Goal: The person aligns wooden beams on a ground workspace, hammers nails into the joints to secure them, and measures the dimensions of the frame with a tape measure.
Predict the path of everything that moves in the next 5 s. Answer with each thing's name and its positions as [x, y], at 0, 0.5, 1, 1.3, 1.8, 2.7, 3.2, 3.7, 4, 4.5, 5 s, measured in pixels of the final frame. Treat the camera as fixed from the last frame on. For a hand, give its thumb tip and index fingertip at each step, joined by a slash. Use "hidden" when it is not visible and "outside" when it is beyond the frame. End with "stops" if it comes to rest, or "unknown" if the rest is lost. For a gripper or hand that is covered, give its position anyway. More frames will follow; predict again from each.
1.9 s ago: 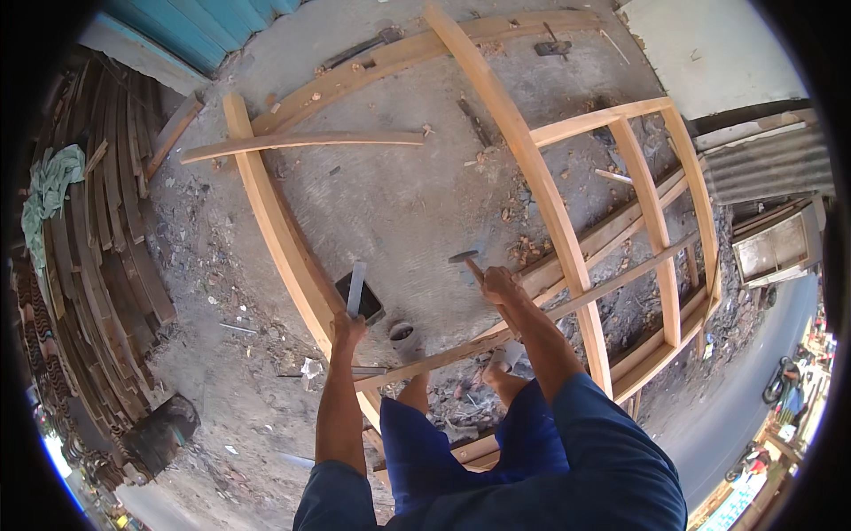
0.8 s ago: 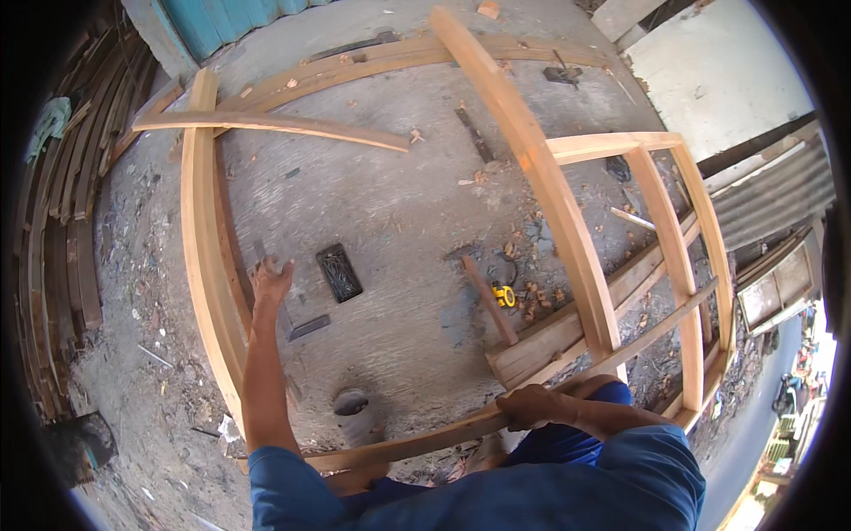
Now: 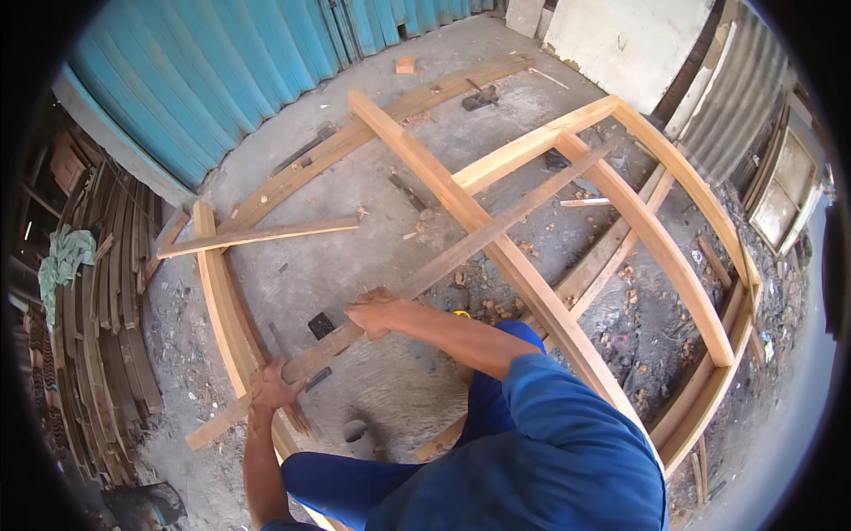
long thin brown wooden strip: [419, 283] [414, 258] [414, 266] [411, 264] [420, 229] [406, 204] [406, 204] [406, 203] [408, 201] [419, 196] [418, 197]
left hand: [306, 384]/[287, 366] [293, 366]/[274, 350] [305, 359]/[290, 343] [311, 363]/[297, 346] [302, 355]/[289, 335] [289, 323]/[280, 299] [290, 317]/[281, 295] [296, 313]/[286, 291] [303, 306]/[295, 284] stops
right hand: [372, 332]/[359, 318] [447, 275]/[440, 248] [508, 255]/[508, 225] [497, 238]/[483, 214] [481, 208]/[470, 193] [478, 184]/[468, 169] [481, 185]/[471, 169] stops

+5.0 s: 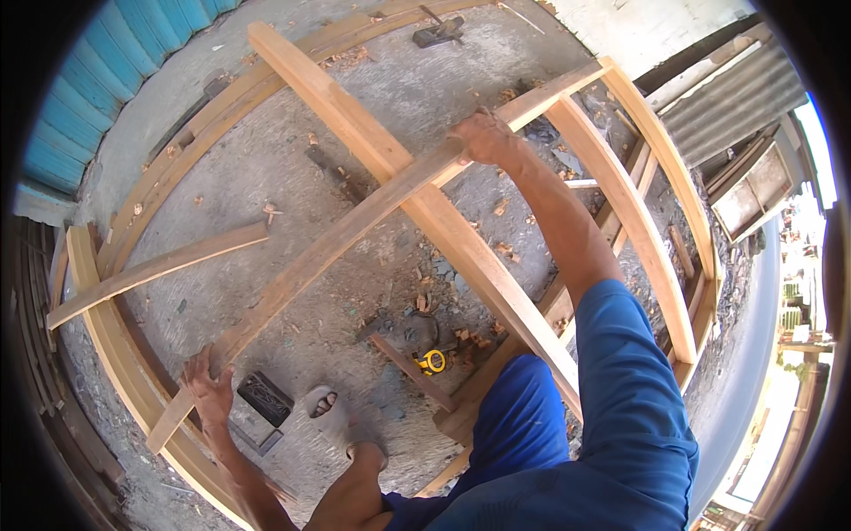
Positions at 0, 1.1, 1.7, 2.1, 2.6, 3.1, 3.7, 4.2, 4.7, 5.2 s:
long thin brown wooden strip: [376, 207] [378, 205] [378, 206] [372, 214] [370, 214] [374, 207] [373, 208] [346, 229] [301, 284] [336, 250]
left hand: [228, 372]/[207, 346] [228, 371]/[207, 347] [227, 373]/[207, 348] [228, 374]/[208, 345] [229, 375]/[208, 344] [338, 271]/[320, 228] [336, 264]/[325, 225] [160, 458]/[152, 463] [160, 462]/[158, 457] [168, 451]/[166, 446]
right hand: [463, 161]/[449, 137] [462, 160]/[453, 141] [465, 162]/[454, 139] [463, 160]/[453, 140] [464, 159]/[455, 141] [458, 158]/[456, 143] [459, 157]/[451, 144] [457, 149]/[443, 137] [492, 136]/[478, 116] [481, 147]/[466, 125]

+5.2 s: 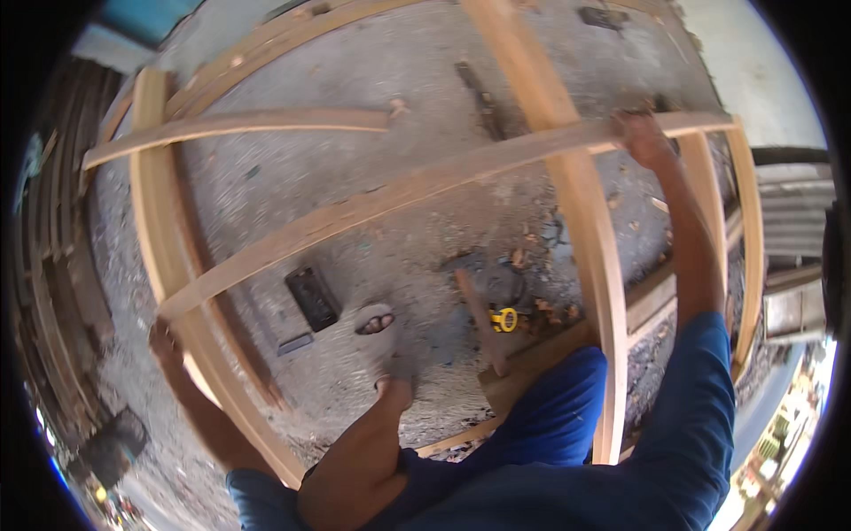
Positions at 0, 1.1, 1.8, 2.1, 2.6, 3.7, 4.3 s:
long thin brown wooden strip: [465, 167] [508, 152] [516, 141] [529, 138] [533, 141] [550, 140] [548, 128]
left hand: [167, 315]/[168, 309] [148, 314]/[157, 315] [160, 278]/[143, 280] [252, 266]/[230, 233] [254, 265]/[236, 235] [352, 181]/[343, 111] [628, 138]/[620, 109]
right hand: [633, 142]/[629, 115] [622, 143]/[619, 117] [614, 139]/[613, 121] [613, 141]/[613, 123] [616, 141]/[616, 125] [628, 162]/[648, 136] [581, 228]/[603, 217]

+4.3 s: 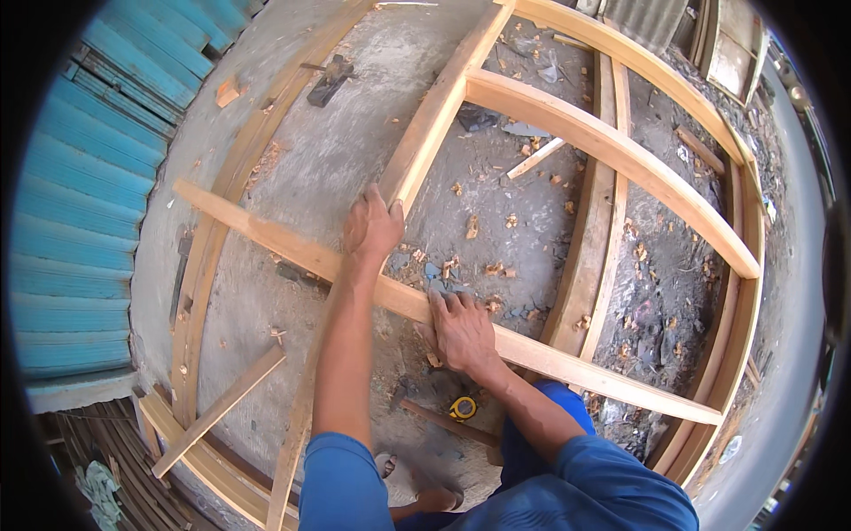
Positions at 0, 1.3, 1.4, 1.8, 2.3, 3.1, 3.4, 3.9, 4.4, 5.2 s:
long thin brown wooden strip: [348, 272] [342, 284] [341, 285] [342, 288] [347, 286] [352, 292] [350, 295] [346, 298] [350, 291] [344, 349]
left hand: [397, 203]/[372, 189] [398, 203]/[380, 194] [397, 203]/[380, 193] [397, 204]/[383, 194] [401, 201]/[384, 191] [361, 305]/[335, 282] [358, 304]/[334, 281] [359, 300]/[337, 277] [359, 301]/[338, 281] [369, 289]/[345, 273]
right hand: [423, 325]/[438, 290] [397, 157]/[435, 145] [396, 156]/[435, 145] [396, 155]/[437, 146] [395, 154]/[439, 143] [397, 151]/[440, 139] [394, 152]/[441, 139] [378, 202]/[370, 171] [376, 244]/[362, 226] [400, 254]/[381, 241]

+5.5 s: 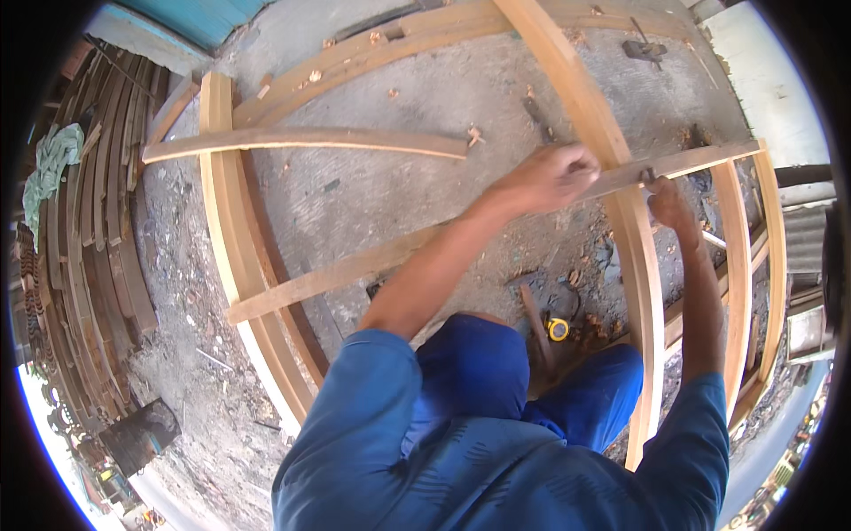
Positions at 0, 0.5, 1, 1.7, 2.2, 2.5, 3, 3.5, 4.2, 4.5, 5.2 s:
hammer with wooden handle: [536, 323] [536, 323] [536, 323] [536, 323] [536, 323] [536, 323] [536, 323] [534, 318] [604, 286] [662, 216] [660, 195]
long thin brown wooden strip: [558, 196] [513, 207] [510, 206] [514, 202] [537, 185] [524, 184] [593, 176] stops
small metal nail: hidden hidden hidden hidden hidden [532, 150] [611, 161] [609, 160] [608, 161] [610, 164] [613, 166]
left hand: [582, 186]/[578, 182] [373, 326]/[368, 320] [375, 300]/[371, 293] [400, 287]/[404, 289] [506, 196]/[500, 189] [551, 156]/[547, 150] [615, 161]/[611, 157] [614, 162]/[613, 157] [616, 162]/[612, 158] stops
right hand: [652, 193]/[640, 172] [659, 191]/[648, 168] [656, 191]/[645, 168] [659, 191]/[646, 164] [649, 187]/[637, 163] [633, 176]/[625, 164] [638, 190]/[628, 174] [537, 308]/[542, 295] [597, 320]/[613, 289] [659, 260]/[678, 225] [658, 233]/[674, 198]

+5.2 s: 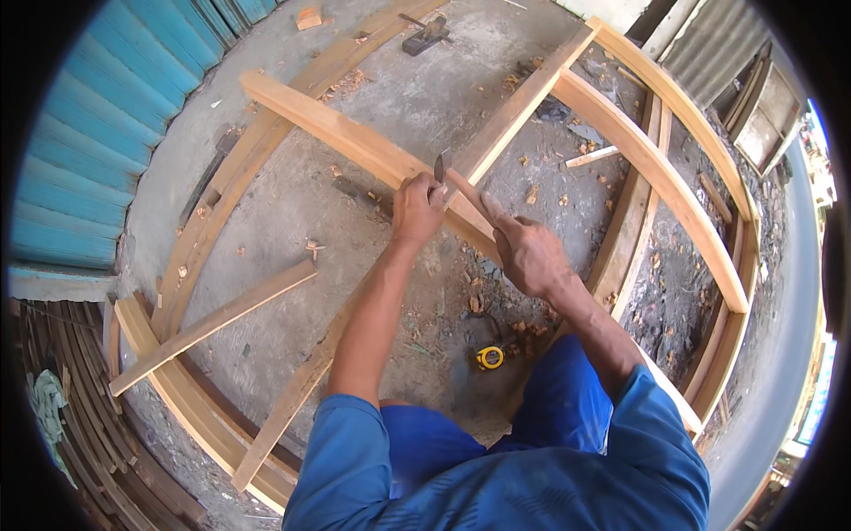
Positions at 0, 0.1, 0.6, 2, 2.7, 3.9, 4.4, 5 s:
hammer with wooden handle: [475, 199] [479, 182] [516, 227] [560, 243] [560, 243] [553, 231] [535, 199] [487, 198]
long thin brown wooden strip: [419, 220] [416, 216] [427, 207] [432, 201] [444, 200] [423, 207] [424, 214] [421, 217]
left hand: [441, 190]/[435, 188] [441, 188]/[435, 186] [439, 188]/[430, 178] [450, 206]/[434, 181] [458, 206]/[443, 178] [419, 183]/[404, 170] [407, 171]/[399, 171] [411, 168]/[404, 173]
right hand: [499, 234]/[492, 189] [505, 233]/[505, 183] [522, 272]/[532, 228] [469, 139]/[497, 146] [481, 143]/[498, 146] [573, 265]/[577, 263] [535, 259]/[542, 229] [521, 254]/[521, 212]

